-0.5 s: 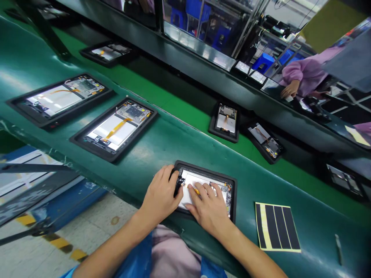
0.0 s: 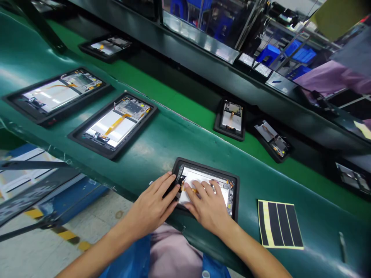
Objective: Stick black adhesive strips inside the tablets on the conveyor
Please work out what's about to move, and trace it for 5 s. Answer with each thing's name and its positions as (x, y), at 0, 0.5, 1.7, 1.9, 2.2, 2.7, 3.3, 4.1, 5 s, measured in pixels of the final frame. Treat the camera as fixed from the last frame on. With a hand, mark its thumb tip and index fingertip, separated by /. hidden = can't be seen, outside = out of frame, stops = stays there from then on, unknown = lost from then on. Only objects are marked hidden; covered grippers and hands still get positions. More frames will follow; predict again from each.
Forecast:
open tablet in black tray: (205, 192) (202, 189) (197, 185) (197, 185) (195, 184) (190, 182) (190, 180) (172, 180) (144, 200)
left hand: (174, 197)/(179, 187) (179, 202)/(184, 186) (179, 202)/(182, 187) (180, 202)/(182, 187) (180, 202)/(183, 187) (179, 202)/(183, 186) (178, 203)/(182, 185) (166, 196)/(180, 184) (164, 196)/(176, 189)
right hand: (184, 203)/(185, 185) (184, 202)/(185, 185) (183, 203)/(184, 185) (185, 202)/(185, 185) (184, 203)/(184, 185) (187, 202)/(185, 186) (187, 199)/(184, 186) (185, 180)/(186, 181) (189, 182)/(189, 185)

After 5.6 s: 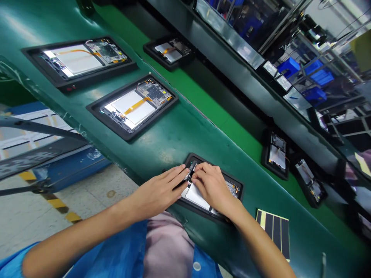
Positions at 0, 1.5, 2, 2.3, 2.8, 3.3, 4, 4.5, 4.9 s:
open tablet in black tray: (209, 188) (219, 186) (285, 133) stops
open tablet in black tray: (276, 154) (276, 154) (276, 154) (276, 154) (287, 163) (258, 171) (230, 179) (214, 179) (213, 185)
left hand: (181, 194)/(188, 184) (180, 180)/(189, 167) (172, 190)/(189, 178) unknown
right hand: (193, 179)/(193, 182) (217, 217)/(213, 214) (236, 145)/(236, 140) (267, 163)/(269, 161) (288, 179)/(286, 182) (257, 180)/(256, 179) (249, 200)/(250, 193) (215, 203)/(218, 202) (217, 201)/(218, 200)

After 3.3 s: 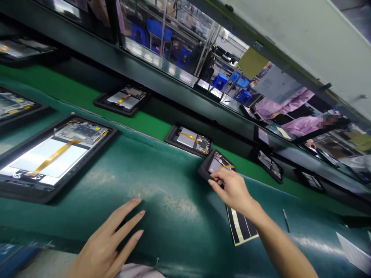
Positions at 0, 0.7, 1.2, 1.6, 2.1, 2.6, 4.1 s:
open tablet in black tray: (217, 169) (200, 186) (185, 195) (182, 202) (184, 201) stops
left hand: (135, 231)/(146, 213) (128, 231)/(141, 213) (129, 228)/(139, 212) (135, 214)/(141, 205) (159, 199)/(161, 185) (150, 206)/(159, 192) (160, 218)/(164, 203)
right hand: (210, 179)/(210, 178) (215, 199)/(214, 192) (184, 220)/(189, 217) (181, 218)/(183, 217) (174, 202)/(171, 204) (171, 203)/(169, 203) (171, 206)/(166, 207)

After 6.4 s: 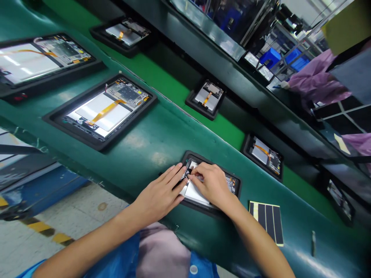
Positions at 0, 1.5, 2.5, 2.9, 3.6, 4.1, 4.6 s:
left hand: (183, 194)/(189, 178) (183, 195)/(188, 179) (141, 176)/(155, 142) (114, 163)/(151, 150) (161, 186)/(173, 169) (175, 194)/(181, 181) (181, 198)/(190, 181)
right hand: (190, 176)/(192, 177) (190, 176)/(193, 177) (181, 182)/(181, 186) (165, 185)/(169, 185) (193, 178)/(195, 184) (189, 177)/(190, 179) (187, 176)/(188, 175)

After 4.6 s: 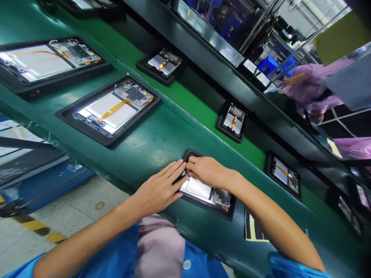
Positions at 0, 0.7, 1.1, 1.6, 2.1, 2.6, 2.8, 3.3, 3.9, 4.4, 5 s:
open tablet in black tray: (207, 184) (209, 183) (210, 181) (206, 173) (210, 114) (236, 101) stops
open tablet in black tray: (232, 121) (232, 121) (232, 121) (232, 121) (232, 121) (253, 129) (254, 132) (250, 150) (214, 166) (209, 182) (206, 179)
left hand: (182, 193)/(191, 178) (184, 192)/(193, 177) (184, 191)/(194, 177) (168, 190)/(180, 170) (156, 196)/(169, 179) (159, 192)/(171, 178) (163, 196)/(176, 182) (165, 195)/(173, 181) (162, 182)/(167, 173) (172, 169)/(175, 158) (173, 180)/(182, 170)
right hand: (188, 173)/(189, 173) (199, 165)/(198, 157) (217, 196)/(216, 189) (208, 201)/(207, 200) (200, 135)/(201, 134) (241, 147)/(244, 143) (246, 150)/(248, 148) (221, 163)/(222, 157) (220, 181)/(221, 182) (194, 196)/(196, 194) (187, 175)/(186, 178)

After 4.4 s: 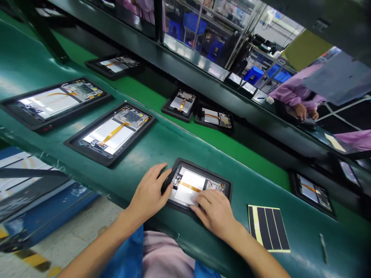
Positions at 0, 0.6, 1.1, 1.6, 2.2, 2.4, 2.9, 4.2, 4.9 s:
open tablet in black tray: (198, 189) (197, 187) (196, 186) (194, 186) stops
left hand: (169, 182)/(171, 171) (171, 193)/(179, 182) (174, 196)/(180, 184) (175, 196)/(180, 183) (172, 197)/(177, 185) (171, 197)/(178, 184) (170, 183)/(174, 171) (176, 179)/(174, 163) (179, 179)/(179, 161)
right hand: (192, 207)/(194, 204) (184, 186)/(184, 189) (183, 187)/(183, 190) (183, 187)/(182, 188) (179, 197)/(178, 185) (180, 197)/(178, 186) (183, 196)/(180, 185) stops

